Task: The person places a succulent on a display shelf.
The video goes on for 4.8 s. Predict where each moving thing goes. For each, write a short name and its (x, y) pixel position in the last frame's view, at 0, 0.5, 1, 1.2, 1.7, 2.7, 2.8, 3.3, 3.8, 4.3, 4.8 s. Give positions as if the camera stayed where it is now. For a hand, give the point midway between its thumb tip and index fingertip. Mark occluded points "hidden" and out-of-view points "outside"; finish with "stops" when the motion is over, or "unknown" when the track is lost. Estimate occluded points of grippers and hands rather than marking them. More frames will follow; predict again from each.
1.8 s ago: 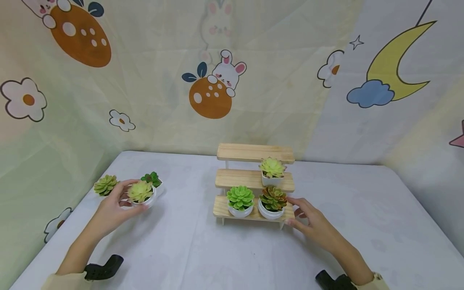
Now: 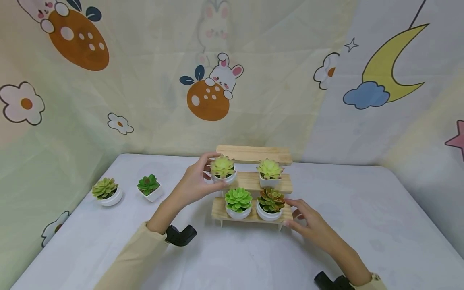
pale green succulent in round white pot: (223, 170) (233, 171) (237, 171) stops
left hand: (225, 170) (235, 171) (240, 171) (240, 171) (241, 172) (208, 174) (202, 174) (173, 175) (151, 177) (142, 181) (142, 185)

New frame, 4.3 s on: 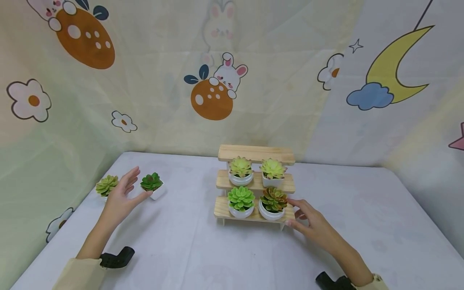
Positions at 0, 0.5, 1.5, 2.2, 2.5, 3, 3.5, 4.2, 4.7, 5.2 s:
dark green succulent in square white pot: (153, 185) (153, 185) (153, 186) (155, 185) (156, 181) (168, 170) (192, 156) (219, 140) (242, 133) (258, 135)
left hand: (146, 179) (145, 182) (147, 186) (148, 185) (150, 182) (161, 172) (184, 157) (213, 140) (235, 133) (252, 133)

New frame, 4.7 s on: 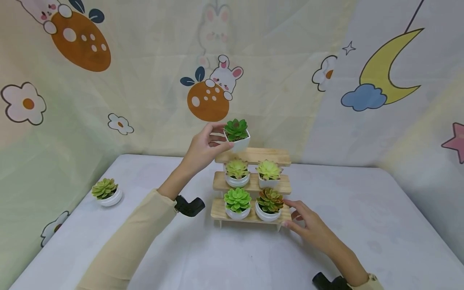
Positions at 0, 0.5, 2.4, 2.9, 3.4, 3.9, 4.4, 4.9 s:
dark green succulent in square white pot: (237, 135) (253, 136) (272, 145) stops
left hand: (231, 135) (248, 134) (266, 141) (265, 139) (260, 134) (241, 129) (215, 138) (180, 150)

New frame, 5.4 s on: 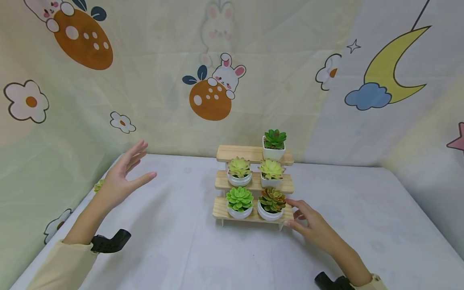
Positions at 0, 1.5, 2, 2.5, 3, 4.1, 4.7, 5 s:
olive green succulent in round white pot: (99, 186) (99, 186) (99, 186) (109, 189) (110, 189) (131, 172) (168, 153) (188, 145)
left hand: (148, 158) (99, 177) (99, 182) (104, 187) (105, 189) (128, 175) (166, 157) (186, 147)

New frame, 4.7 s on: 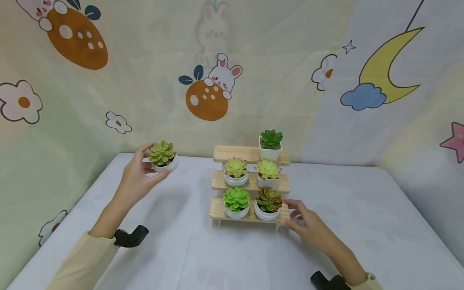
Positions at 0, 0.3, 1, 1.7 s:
olive green succulent in round white pot: (163, 156) (184, 147) (216, 139) hidden
left hand: (162, 157) (183, 148) (218, 139) unknown

